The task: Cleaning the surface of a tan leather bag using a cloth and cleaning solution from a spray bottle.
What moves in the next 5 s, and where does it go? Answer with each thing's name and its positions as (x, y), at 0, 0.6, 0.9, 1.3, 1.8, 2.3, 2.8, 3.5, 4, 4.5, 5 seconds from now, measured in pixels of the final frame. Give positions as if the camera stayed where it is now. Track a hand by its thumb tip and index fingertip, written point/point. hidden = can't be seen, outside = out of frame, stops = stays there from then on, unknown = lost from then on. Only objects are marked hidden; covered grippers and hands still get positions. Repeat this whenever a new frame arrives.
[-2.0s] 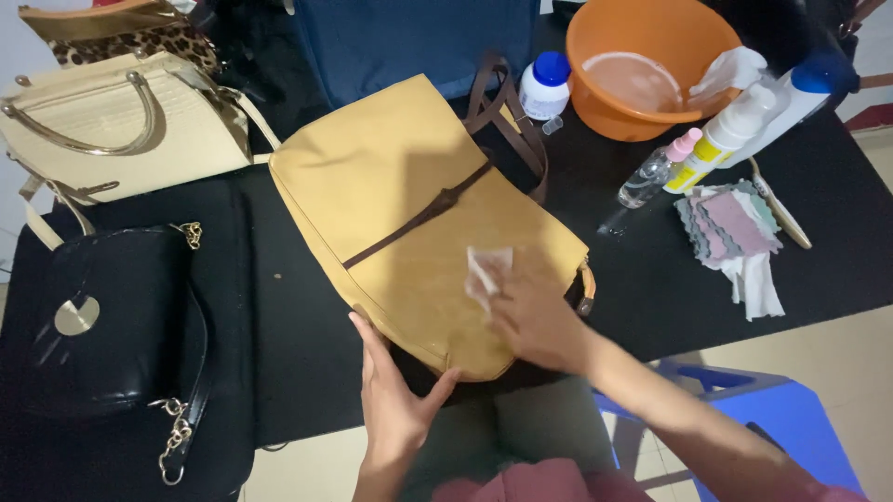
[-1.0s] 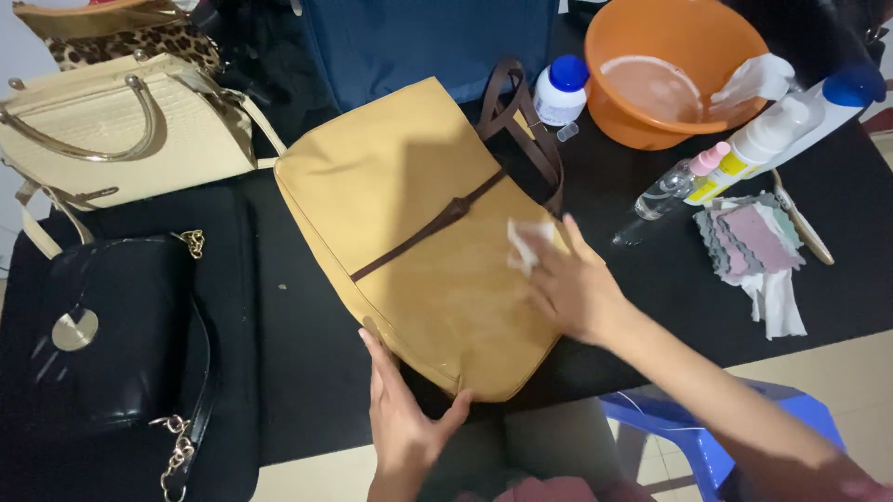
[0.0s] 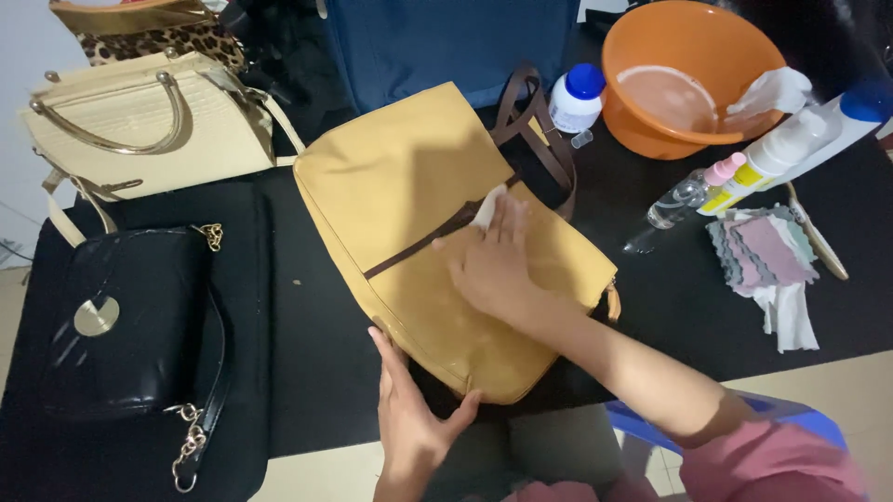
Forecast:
small white wiping cloth: (490, 208) (508, 222) (589, 257) (564, 231) (493, 218) (569, 284) (509, 332) (513, 359) (565, 300) (592, 259) (567, 237)
right hand: (454, 250)/(483, 220) (482, 269)/(493, 220) (556, 308)/(573, 285) (506, 272)/(549, 245) (472, 272)/(474, 231) (579, 329)/(588, 330) (532, 403)/(495, 348) (533, 433)/(505, 358) (543, 359)/(536, 319) (572, 314)/(568, 274) (544, 289)/(546, 262)

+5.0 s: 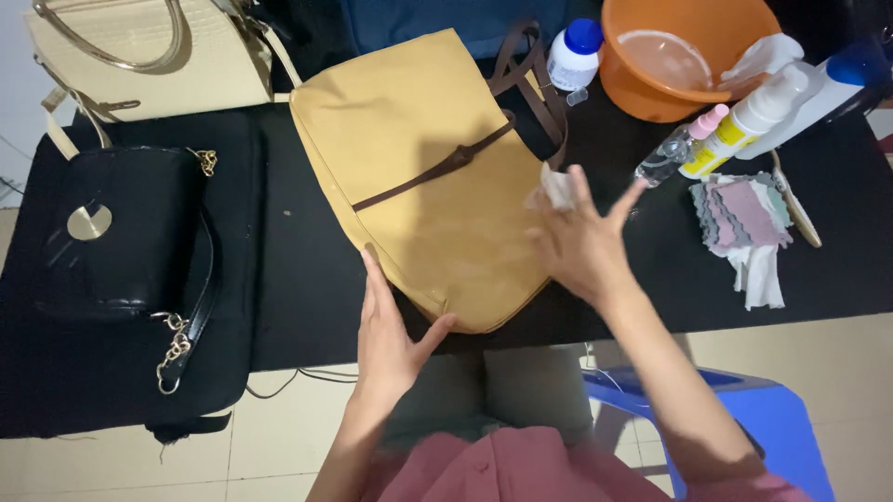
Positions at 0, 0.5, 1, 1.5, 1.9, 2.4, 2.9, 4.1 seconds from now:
small white wiping cloth: (554, 188) (539, 191) (496, 201) (448, 224) (432, 205) (477, 157) (379, 205) (486, 197)
right hand: (527, 238)/(533, 214) (521, 232)/(528, 222) (502, 220)/(477, 201) (465, 254)/(454, 257) (440, 238)/(426, 225) (455, 197)/(462, 145) (396, 238)/(386, 241) (490, 227)/(470, 211)

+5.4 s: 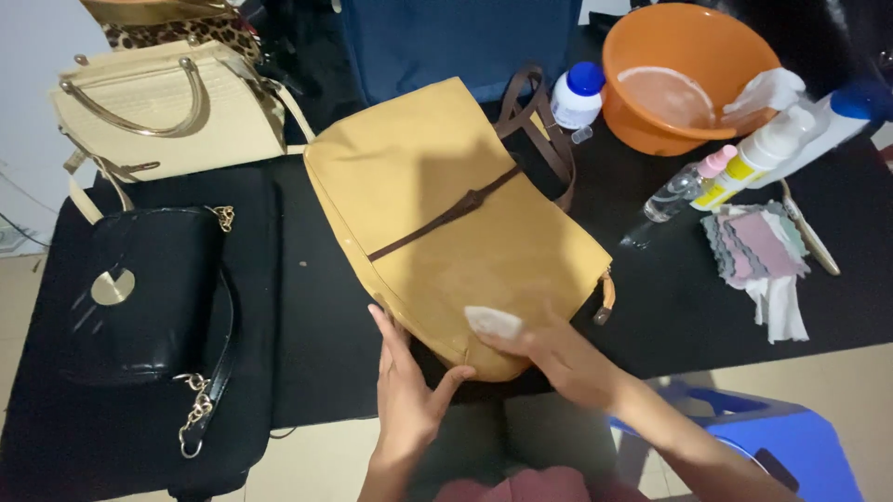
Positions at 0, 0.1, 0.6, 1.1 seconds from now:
small white wiping cloth: (493, 323) (515, 338) (498, 320) (483, 331)
right hand: (513, 346)/(469, 330) (541, 363)/(485, 349) (499, 364)/(474, 328) (474, 375)/(461, 334)

